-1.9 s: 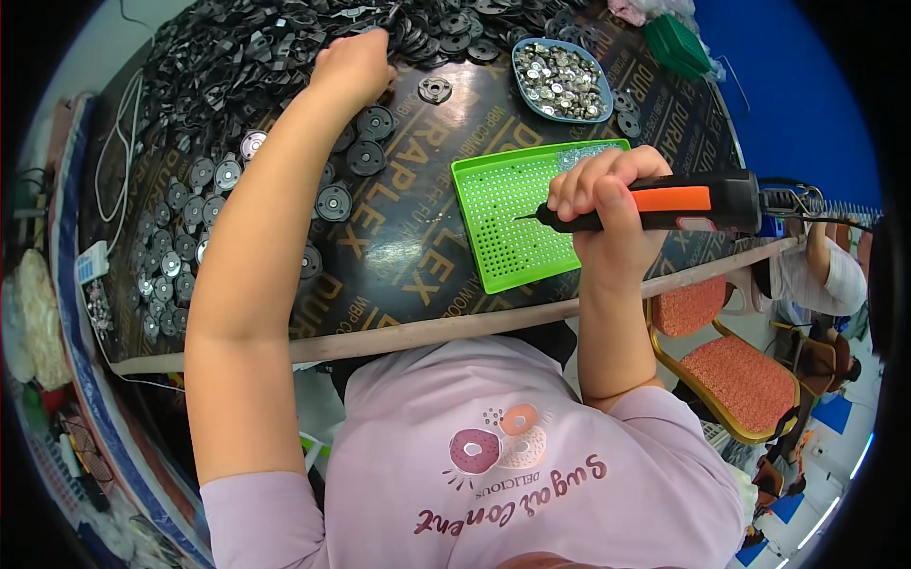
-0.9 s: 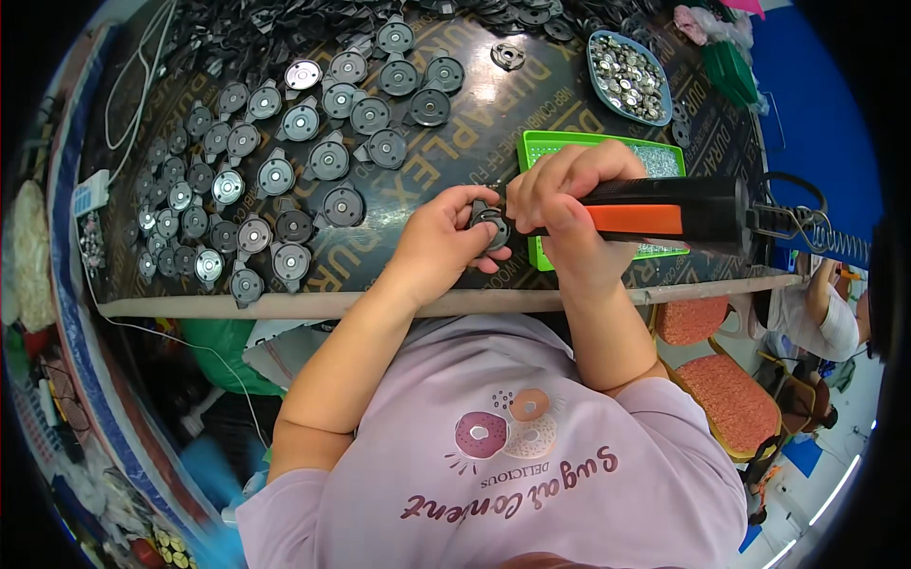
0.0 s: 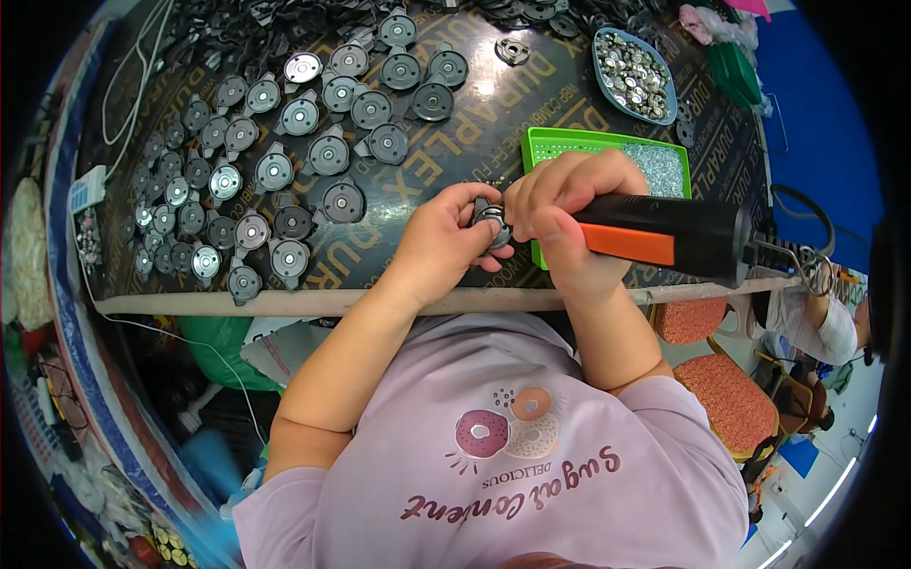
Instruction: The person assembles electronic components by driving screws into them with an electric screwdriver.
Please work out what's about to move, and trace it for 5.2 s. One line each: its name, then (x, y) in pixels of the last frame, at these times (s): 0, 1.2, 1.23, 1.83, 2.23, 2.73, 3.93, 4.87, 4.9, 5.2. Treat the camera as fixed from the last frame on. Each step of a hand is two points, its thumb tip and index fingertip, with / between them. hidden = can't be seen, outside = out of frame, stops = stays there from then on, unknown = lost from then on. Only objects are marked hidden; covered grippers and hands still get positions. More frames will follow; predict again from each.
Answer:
black and orange electric screwdriver: (633, 235) (693, 186) (688, 186) (675, 187) (686, 219) (659, 212) (642, 219) (659, 182) (664, 184) (699, 228)
right hand: (518, 213)/(569, 200) (617, 156)/(651, 154) (606, 155)/(643, 153) (589, 159)/(630, 158) (590, 193)/(627, 186) (547, 192)/(593, 182) (528, 200)/(580, 186) (568, 162)/(613, 157) (573, 161)/(618, 157) (602, 195)/(643, 193)

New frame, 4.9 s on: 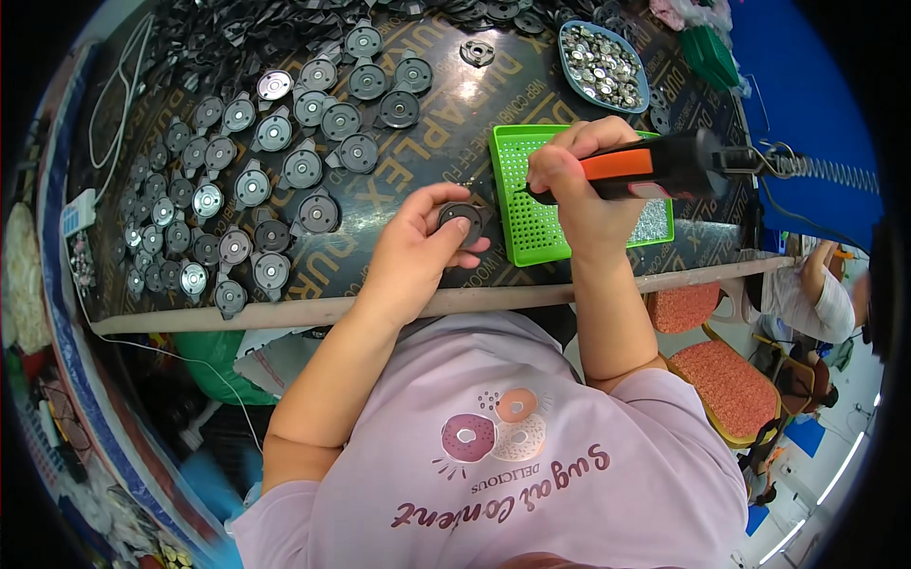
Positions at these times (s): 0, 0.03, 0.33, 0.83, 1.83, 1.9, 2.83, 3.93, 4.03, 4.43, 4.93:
black and orange electric screwdriver: (626, 169) (631, 170) (666, 210) (622, 202) (666, 234) (658, 198) (613, 169) (657, 221) (639, 223) (608, 221) (609, 218)
round black plastic component: (460, 223) (460, 222) (459, 225) (462, 226) (449, 241) (429, 275) hidden hidden hidden hidden hidden
round black plastic component: (399, 110) (399, 110) (399, 110) (399, 110) (399, 110) (399, 110) (405, 108) (470, 227) stops
left hand: (464, 226)/(456, 203) (465, 225)/(458, 203) (464, 218)/(459, 202) (467, 217)/(461, 202) (453, 245)/(454, 224) (433, 280)/(442, 260) (397, 105)/(386, 86) (477, 227)/(479, 202) stops
right hand: (531, 157)/(577, 148) (536, 156)/(582, 148) (561, 186)/(606, 180) (501, 196)/(551, 182) (544, 228)/(603, 191) (547, 192)/(602, 172) (518, 160)/(559, 158) (556, 208)/(600, 191) (527, 215)/(576, 194) (490, 211)/(538, 195) (504, 232)/(541, 197)

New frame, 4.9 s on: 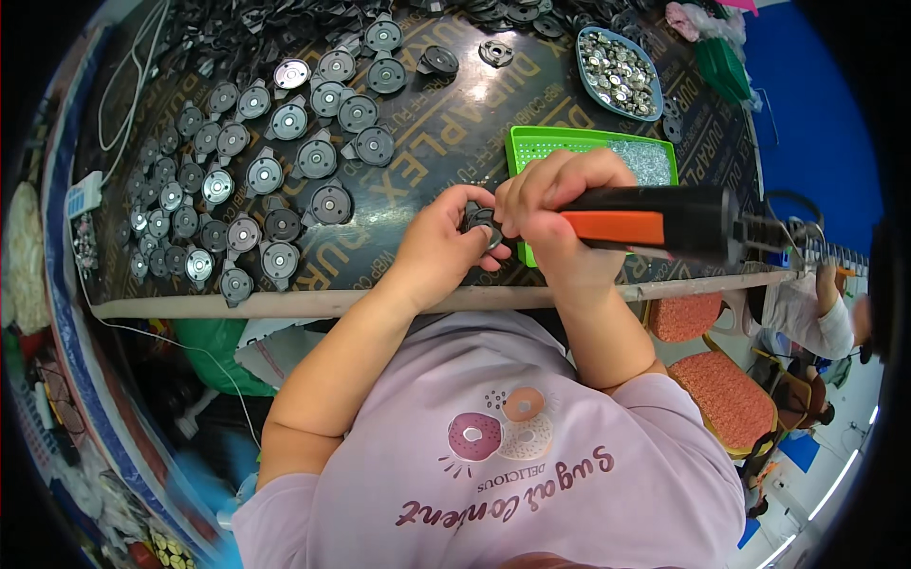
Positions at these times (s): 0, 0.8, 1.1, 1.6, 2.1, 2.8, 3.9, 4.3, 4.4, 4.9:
black and orange electric screwdriver: (623, 222) (642, 165) (642, 171) (661, 214) (636, 215) (627, 242) (658, 173) (651, 211) (642, 209) (635, 208)
left hand: (489, 226)/(494, 203) (480, 216)/(476, 198) (483, 216)/(489, 197) (488, 213)/(490, 198) (486, 211)/(491, 198) (489, 215)/(491, 195) (483, 217)/(484, 193) stops
right hand: (522, 231)/(558, 197) (550, 146)/(593, 144) (553, 146)/(594, 143) (566, 194)/(606, 184) (528, 200)/(573, 188) (549, 256)/(575, 200) (567, 147)/(612, 146) (541, 198)/(589, 186) (532, 198)/(581, 185) (518, 201)/(567, 186)

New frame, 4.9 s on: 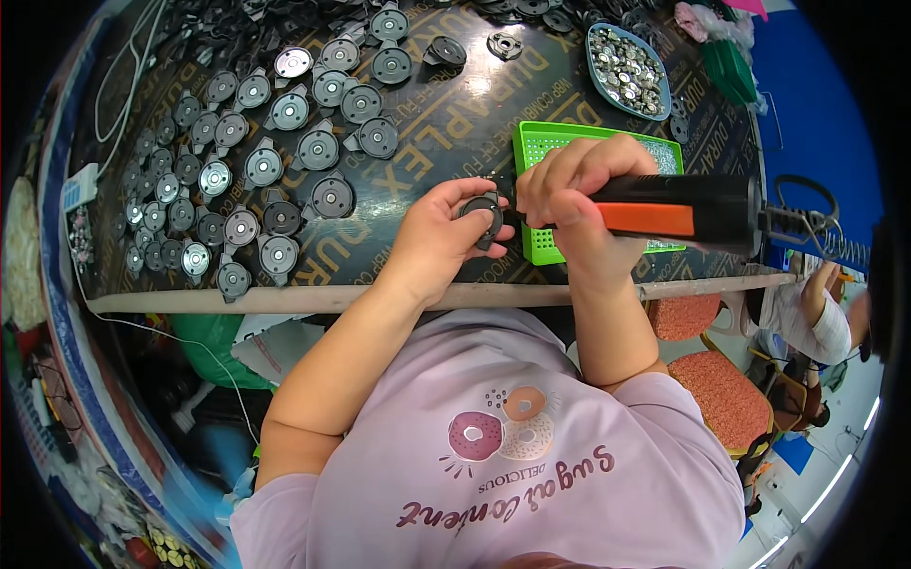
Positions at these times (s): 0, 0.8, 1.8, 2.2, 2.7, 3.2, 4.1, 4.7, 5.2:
black and orange electric screwdriver: (649, 211) (674, 252) (665, 183) (736, 211) (669, 219) (635, 223) (626, 249) (655, 159) (701, 196)
round black plastic component: (446, 51) (446, 51) (446, 51) (493, 70) (476, 225) (478, 228) (478, 228) (479, 222) (480, 219)
left hand: (491, 211)/(490, 187) (486, 216)/(487, 191) (430, 48)/(408, 37) (484, 83)/(477, 58) (487, 219)/(485, 196) (491, 219)/(488, 199) (491, 219)/(487, 200) (485, 222)/(477, 195) (487, 214)/(490, 193)
right hand: (530, 199)/(580, 186) (567, 255)/(615, 200) (568, 156)/(614, 153) (696, 175)/(693, 179) (558, 208)/(605, 193) (522, 215)/(571, 196) (534, 274)/(572, 214) (567, 133)/(611, 134) (637, 157)/(651, 162)

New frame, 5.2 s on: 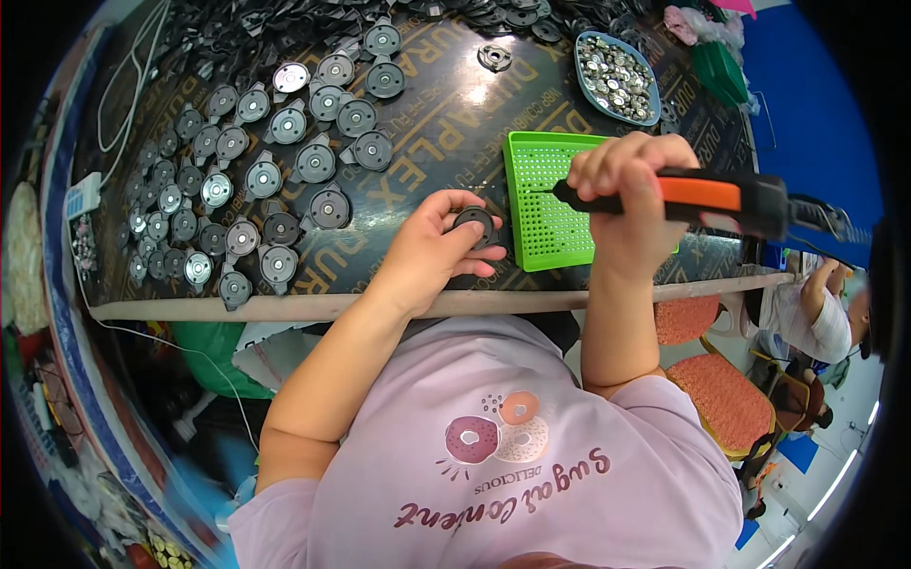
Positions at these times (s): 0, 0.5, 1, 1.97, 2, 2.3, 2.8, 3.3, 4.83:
black and orange electric screwdriver: (686, 198) (643, 223) (616, 239) (678, 266) (681, 242) (645, 182) (631, 171) (653, 223) (652, 167)
left hand: (481, 222)/(484, 202) (484, 220)/(489, 206) (484, 220)/(491, 207) (479, 214)/(480, 206) (477, 215)/(477, 204) (477, 229)/(469, 205) (479, 227)/(484, 201) (482, 225)/(485, 201) (353, 367)/(381, 358)
right hand: (621, 162)/(636, 167) (530, 212)/(579, 195) (512, 219)/(553, 206) (583, 259)/(616, 213) (578, 216)/(619, 192) (548, 156)/(593, 152) (541, 151)/(583, 148) (545, 212)/(590, 196) (562, 143)/(606, 142)

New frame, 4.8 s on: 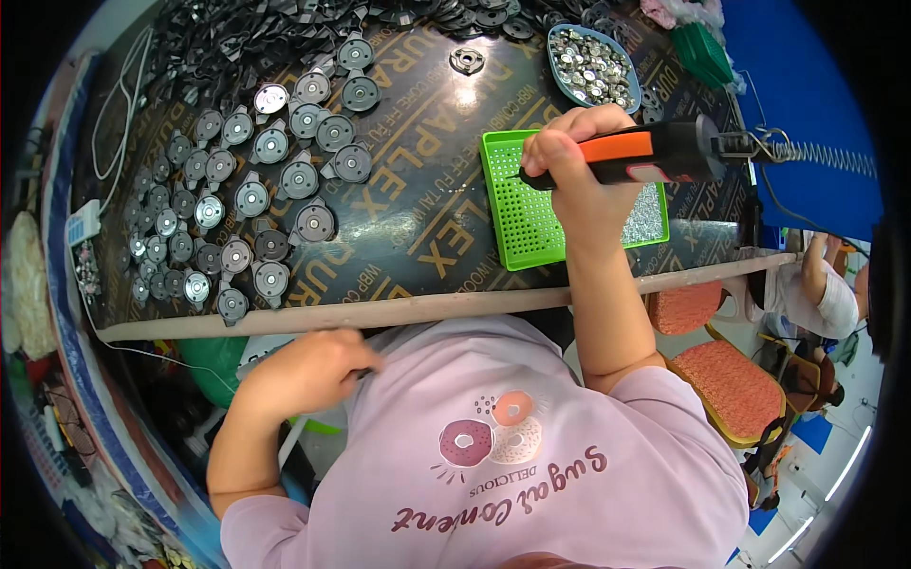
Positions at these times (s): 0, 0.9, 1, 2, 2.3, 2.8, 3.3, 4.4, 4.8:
black and orange electric screwdriver: (623, 154) (600, 149) (600, 149) (603, 210) (580, 220) (576, 214) (656, 211) (636, 196) (606, 187)
round black plastic component: (352, 164) (361, 173) (365, 180) (461, 239) (460, 239) (461, 244) (456, 231) stops
left hand: (349, 377)/(377, 367) (364, 180)/(350, 160) (369, 185)/(358, 163) (463, 233)/(463, 210) (463, 233)/(463, 209) (466, 238)/(467, 212) (461, 228)/(465, 200) (461, 221)/(462, 198) (461, 219)/(461, 200)
right hand: (527, 139)/(573, 134) (506, 143)/(548, 138) (507, 142)/(549, 137) (485, 215)/(536, 194) (471, 216)/(519, 200) (465, 209)/(513, 197) (552, 212)/(593, 176) (525, 195)/(573, 172) (487, 190)/(535, 172)

